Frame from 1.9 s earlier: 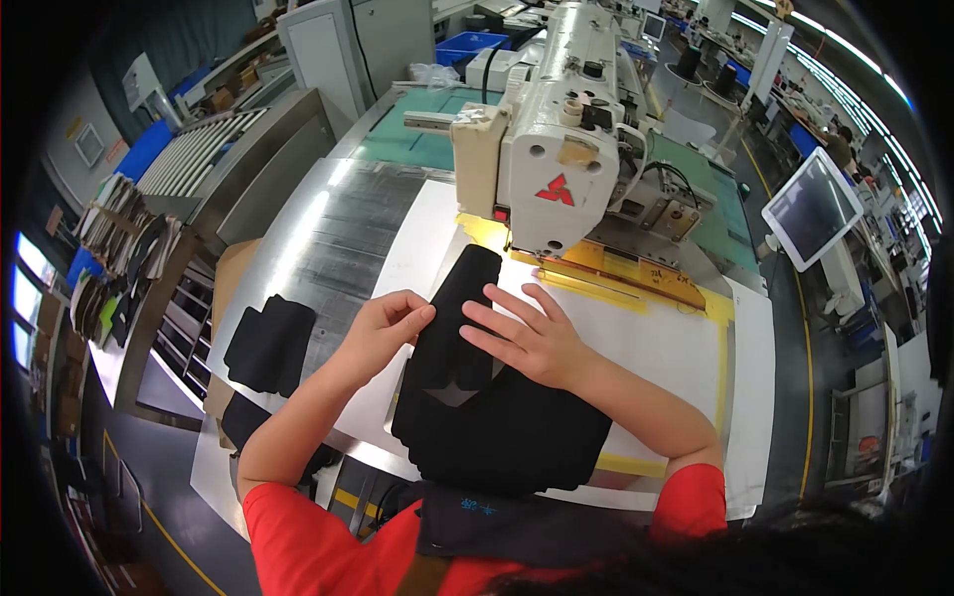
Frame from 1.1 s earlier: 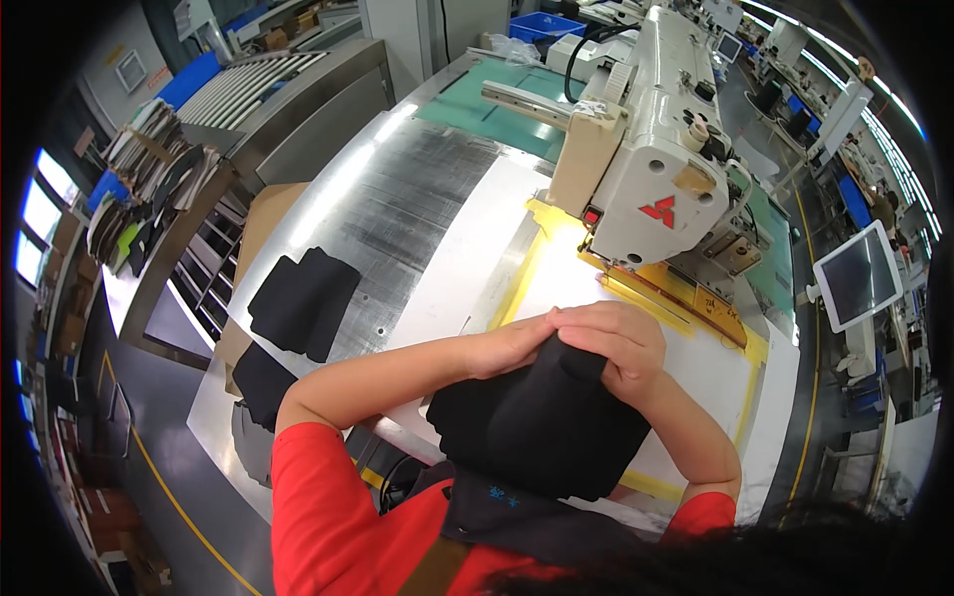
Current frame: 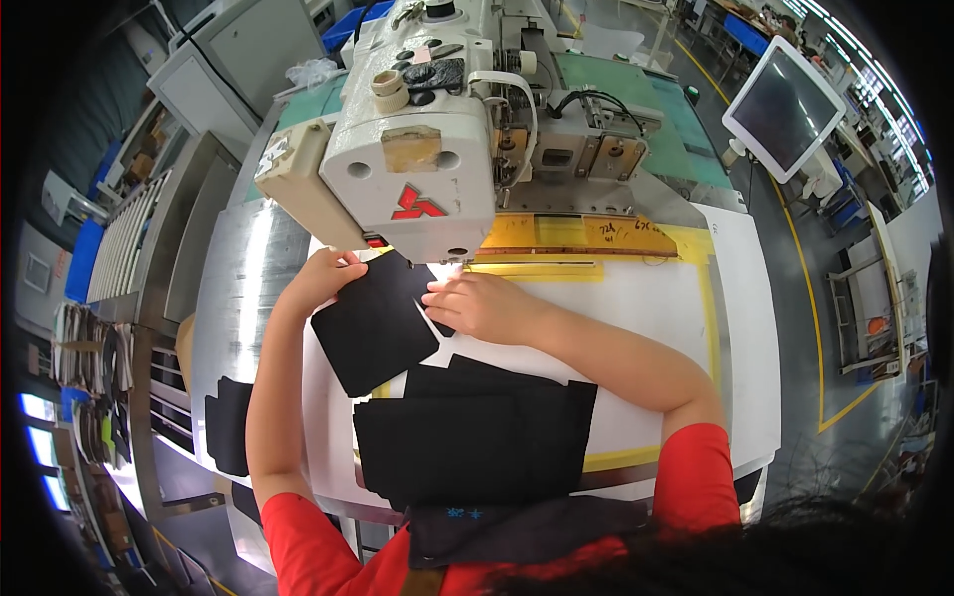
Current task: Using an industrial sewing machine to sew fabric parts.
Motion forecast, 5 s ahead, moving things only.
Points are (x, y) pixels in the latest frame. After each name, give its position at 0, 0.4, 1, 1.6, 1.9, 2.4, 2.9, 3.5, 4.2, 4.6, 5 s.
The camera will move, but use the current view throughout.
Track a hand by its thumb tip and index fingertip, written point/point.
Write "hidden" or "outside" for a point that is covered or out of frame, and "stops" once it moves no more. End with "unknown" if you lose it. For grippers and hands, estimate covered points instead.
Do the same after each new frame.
small notched black fabric piece: (377, 319) (511, 278) (529, 272) (531, 264) stops
left hand: (366, 268)/(360, 270) (450, 333)/(455, 315) (523, 327)/(521, 272) (512, 334)/(510, 276) (512, 331)/(509, 276) (514, 330)/(504, 279) (509, 329)/(499, 277) (505, 330)/(496, 279) (511, 339)/(500, 285) (476, 355)/(481, 315) (455, 424)/(465, 397)
right hand: (448, 318)/(429, 310) (576, 291)/(564, 264) (552, 325)/(558, 269) (557, 327)/(565, 275) (557, 327)/(566, 277) (564, 322)/(575, 276) (560, 322)/(572, 277) (558, 321)/(574, 276) (561, 325)/(569, 279) (566, 325)/(572, 291) (531, 430)/(533, 412)

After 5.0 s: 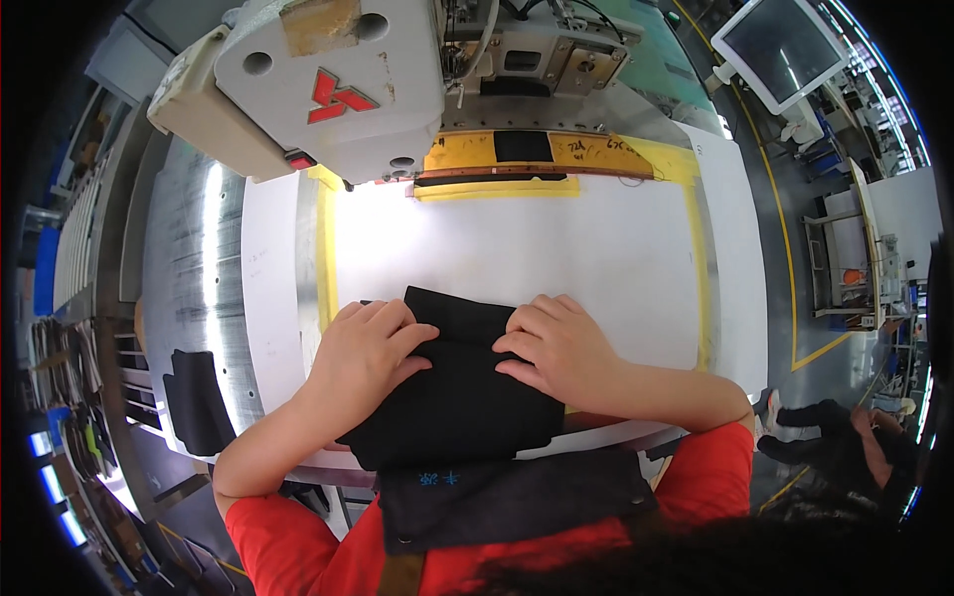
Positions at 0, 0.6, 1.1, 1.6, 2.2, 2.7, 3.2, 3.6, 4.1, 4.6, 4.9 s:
large black fabric panel: (459, 372) (483, 273) (494, 247) (492, 247) (487, 251) (486, 252) (478, 247) (482, 249) stops
left hand: (420, 367)/(427, 336) (454, 228)/(461, 209) (468, 256)/(466, 206) (465, 253)/(467, 201) (472, 256)/(467, 201) (465, 262)/(455, 202) (457, 261)/(451, 201) (464, 262)/(454, 199) stops
right hand: (505, 368)/(505, 348) (533, 204)/(534, 200) (537, 184)/(554, 182) (555, 185)/(574, 186) (493, 241)/(486, 199) (508, 251)/(506, 200) (507, 248)/(506, 198) (487, 244)/(475, 200) (515, 244)/(507, 194) (520, 246)/(520, 196) (524, 243)/(517, 195)

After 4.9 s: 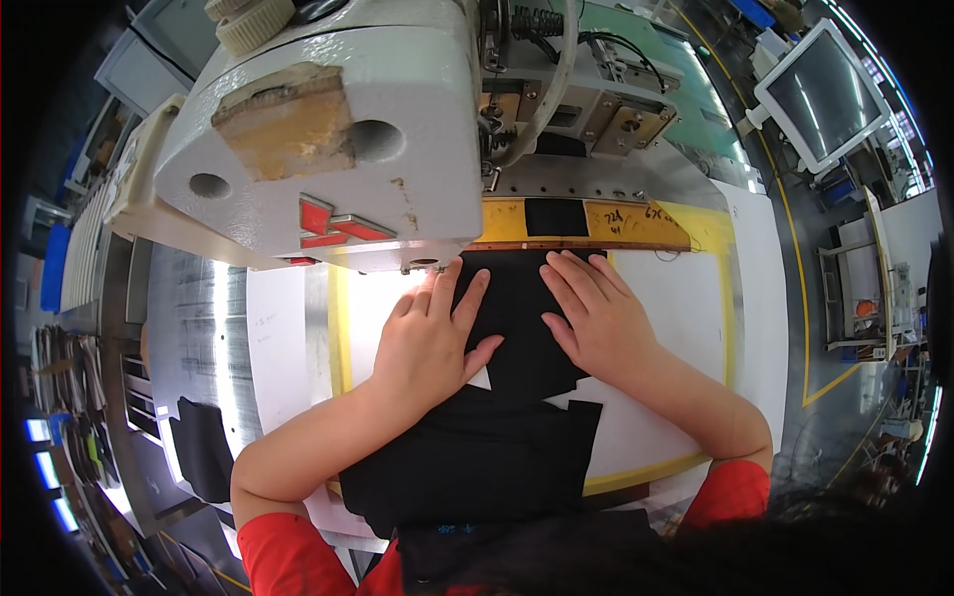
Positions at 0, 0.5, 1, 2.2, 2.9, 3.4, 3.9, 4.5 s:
left hand: (492, 338)/(480, 273) (485, 339)/(480, 272) (478, 334)/(472, 271) (541, 341)/(545, 284) (561, 329)/(567, 274) stops
right hand: (551, 318)/(547, 268) (545, 319)/(547, 268) (537, 319)/(536, 267) (578, 321)/(576, 273) (589, 320)/(586, 278) (594, 258)/(607, 242) (583, 245)/(589, 243) (595, 302)/(595, 289)

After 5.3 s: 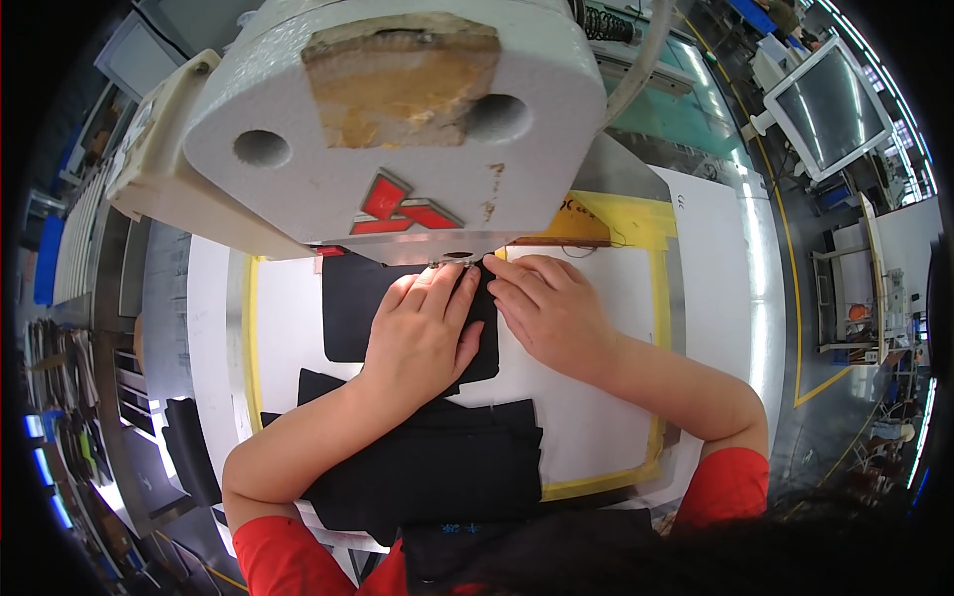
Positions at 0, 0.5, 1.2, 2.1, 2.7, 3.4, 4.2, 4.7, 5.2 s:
large black fabric panel: (410, 320) (405, 317) (391, 321) (424, 312) (753, 345) (681, 474) hidden hidden hidden
small notched black fabric piece: (191, 448) (191, 448) (191, 448) (191, 448) (191, 448) (191, 448) (191, 448) (166, 422) (177, 397)
left hand: (469, 326)/(474, 271) (457, 322)/(466, 267) (415, 321)/(441, 283) (331, 320)/(347, 308) (317, 303)/(333, 292) (325, 291)/(337, 279) (230, 405)/(222, 393) (154, 391)/(156, 399) (177, 363)/(182, 363)
right hand: (505, 302)/(499, 284) (501, 305)/(492, 284) (466, 380)/(440, 342) (453, 379)/(435, 339) (834, 358)/(832, 355) (671, 468)/(670, 461) (415, 339)/(414, 335) stops

